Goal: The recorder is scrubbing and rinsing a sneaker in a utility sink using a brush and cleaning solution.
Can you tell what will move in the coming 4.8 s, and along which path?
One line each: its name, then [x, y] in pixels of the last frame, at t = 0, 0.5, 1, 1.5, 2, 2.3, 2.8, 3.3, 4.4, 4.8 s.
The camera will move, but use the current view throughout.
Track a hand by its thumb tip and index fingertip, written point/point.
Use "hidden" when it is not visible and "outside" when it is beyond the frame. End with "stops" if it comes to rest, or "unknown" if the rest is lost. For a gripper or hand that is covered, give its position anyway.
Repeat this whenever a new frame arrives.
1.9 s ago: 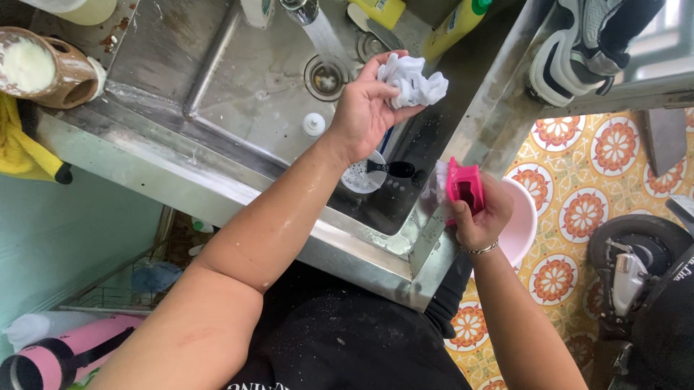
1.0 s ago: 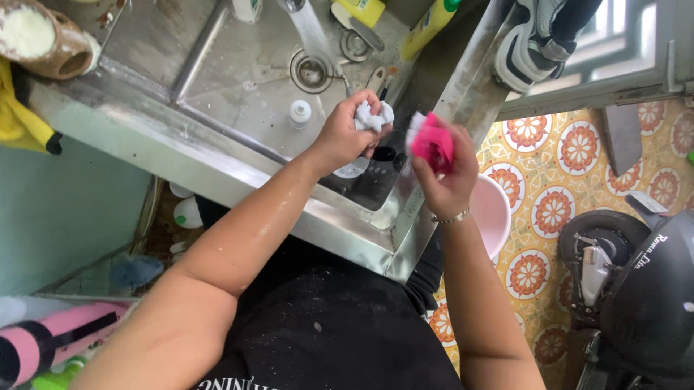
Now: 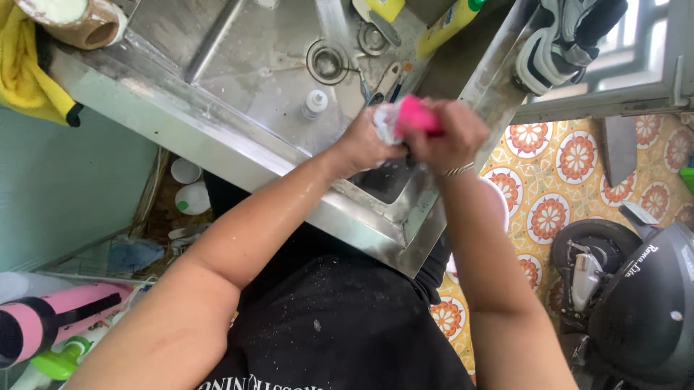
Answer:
bunch of white shoelaces: [386, 124] [364, 85] [359, 101] [361, 102] [362, 102] [365, 104] hidden hidden hidden [374, 98]
pink scrub brush: [415, 118] [354, 155] [394, 140] [363, 136] [373, 140] [378, 137] [393, 123] [404, 119] [407, 119] [383, 140]
left hand: [408, 152]/[406, 118] [339, 68]/[363, 56] [332, 58]/[353, 86] [365, 75]/[370, 89] [353, 62]/[359, 89] [359, 61]/[364, 91] [375, 85]/[388, 94] [385, 91]/[397, 101] [385, 94]/[394, 107] [367, 65]/[373, 90]
right hand: [412, 113]/[431, 112] [355, 167]/[366, 162] [392, 149]/[409, 113] [360, 137]/[380, 119] [368, 128]/[381, 121] [374, 120]/[379, 120] [385, 109]/[394, 111] [400, 98]/[404, 104] [403, 100]/[401, 105] [374, 127]/[379, 122]

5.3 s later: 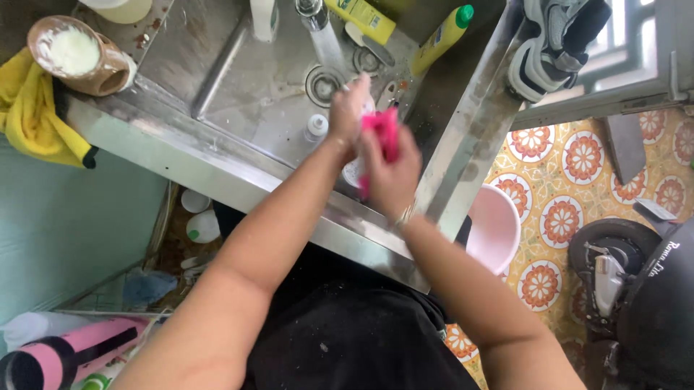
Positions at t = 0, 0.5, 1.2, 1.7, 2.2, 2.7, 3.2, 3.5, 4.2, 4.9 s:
bunch of white shoelaces: [368, 106] [373, 111] [342, 42] [342, 44] [353, 56] [427, 28] [415, 24] [394, 32] [373, 151] [373, 151]
pink scrub brush: [378, 143] [401, 109] [392, 81] [377, 74] stops
chrome flexible faucet sprayer: [310, 15] [310, 15] [310, 15] [310, 15] [310, 15] [310, 15] outside [364, 7] [346, 18] [332, 28]
left hand: [362, 76]/[367, 98] [371, 87]/[377, 100] [321, 21]/[333, 31] [335, 28]/[334, 33] [320, 30]/[343, 42] [375, 35]/[379, 41] [349, 1]/outside [348, 2]/outside unknown
right hand: [368, 135]/[376, 131] [386, 102]/[390, 107] [380, 117]/[396, 86] [379, 94]/[395, 71] [382, 78]/[394, 58] [434, 17]/[429, 7] [433, 6]/outside [405, 15]/[389, 30] [374, 135]/[376, 128] [361, 17]/[345, 21]

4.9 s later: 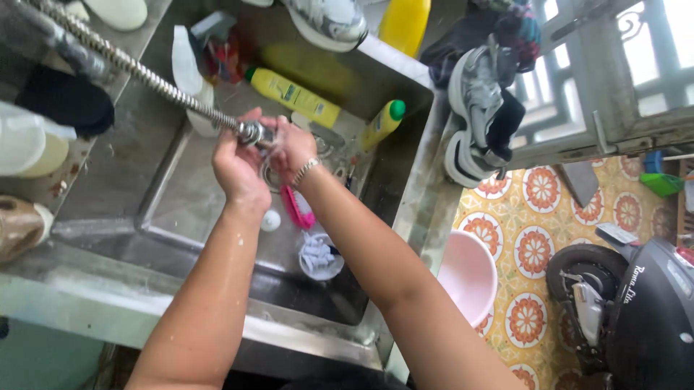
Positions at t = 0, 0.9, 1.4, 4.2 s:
chrome flexible faucet sprayer: [256, 135] [258, 135] [278, 126] [236, 153]
gray and white unlaced sneaker: [325, 19] [322, 12] [317, 184] [341, 203]
left hand: [232, 123]/[254, 113] [232, 123]/[256, 113] [246, 114]/[273, 100] unknown
right hand: [285, 117]/[270, 123] [385, 48]/[379, 56] [359, 152]/[365, 160] [387, 135]/[385, 135]

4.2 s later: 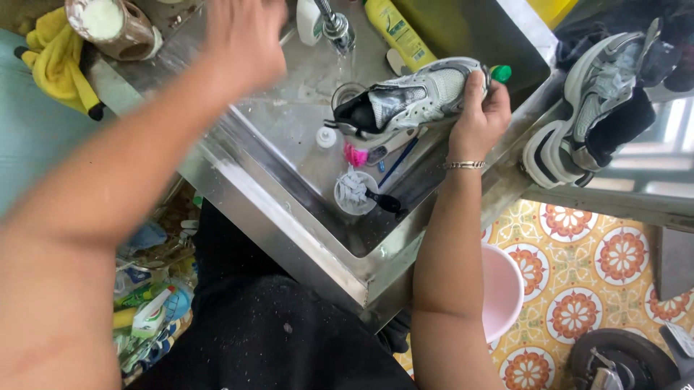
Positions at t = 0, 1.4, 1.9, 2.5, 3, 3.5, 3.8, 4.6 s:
gray and white unlaced sneaker: [407, 102] [262, 197] [254, 205] [247, 205] [280, 223] [300, 223] [315, 210] [335, 197]
black long-handled brush: [384, 202] [384, 202] [368, 182] [377, 182] [376, 167] [393, 176] [386, 202] [348, 212]
right hand: [478, 74]/[474, 78] [409, 136]/[411, 127] [367, 172]/[385, 149] [394, 201]/[403, 185] [365, 193]/[366, 205] [369, 207]/[376, 217] [395, 229]/[406, 202] [362, 222]/[371, 203]

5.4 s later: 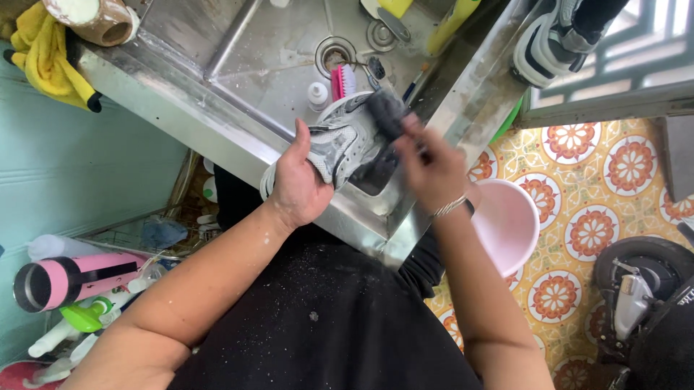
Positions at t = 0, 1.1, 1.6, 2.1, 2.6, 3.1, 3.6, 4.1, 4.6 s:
black long-handled brush: [397, 125] [362, 145] [281, 192] [295, 169] [303, 186] [307, 169] [337, 162] [300, 195] [345, 160]
left hand: [298, 117]/[351, 117] [299, 119]/[352, 122] [281, 122]/[344, 132] [249, 129]/[352, 115] [246, 119]/[349, 111] [231, 117]/[326, 104] [225, 101]/[318, 84] [239, 101]/[326, 96] [250, 105]/[347, 97]
right hand: [393, 150]/[399, 134] [375, 163]/[379, 141] [360, 174]/[363, 148] [375, 160]/[379, 134] [368, 177]/[371, 154] [374, 158]/[382, 134] [371, 153]/[373, 130] [369, 165]/[375, 140] [379, 152]/[387, 129]

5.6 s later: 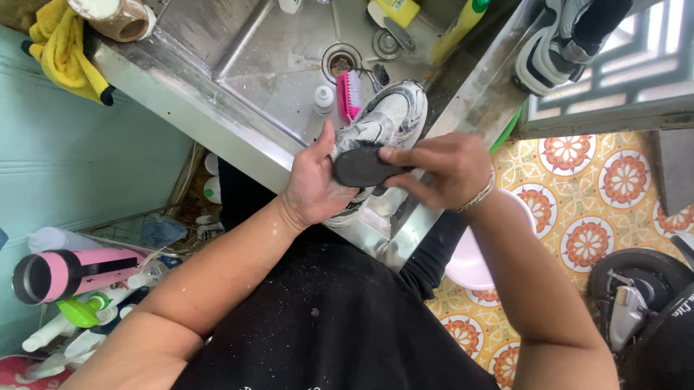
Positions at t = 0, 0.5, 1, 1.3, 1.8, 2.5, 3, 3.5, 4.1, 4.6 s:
gray and white unlaced sneaker: [372, 143] [375, 146] [373, 145] [374, 146] [321, 112] [316, 136] [302, 134] [302, 134] [307, 125] [330, 132]
black long-handled brush: [374, 166] [379, 162] [415, 137] [417, 137] [406, 97] [388, 116] [375, 129] [375, 129] [375, 129] hidden
left hand: [331, 117]/[381, 129] [335, 122]/[387, 130] [338, 126]/[383, 129] [337, 127]/[382, 131] [246, 90]/[318, 99] [302, 135]/[328, 127] [293, 134]/[305, 124] [289, 133]/[306, 127] [268, 119]/[315, 113] [295, 121]/[340, 114]
right hand: [401, 168]/[400, 141] [403, 169]/[400, 143] [414, 166]/[414, 139] [413, 165]/[414, 140] [427, 130]/[423, 99] [353, 150]/[348, 128] [392, 99]/[396, 93] [383, 96]/[386, 89] [358, 153]/[360, 146] [376, 158]/[388, 140]

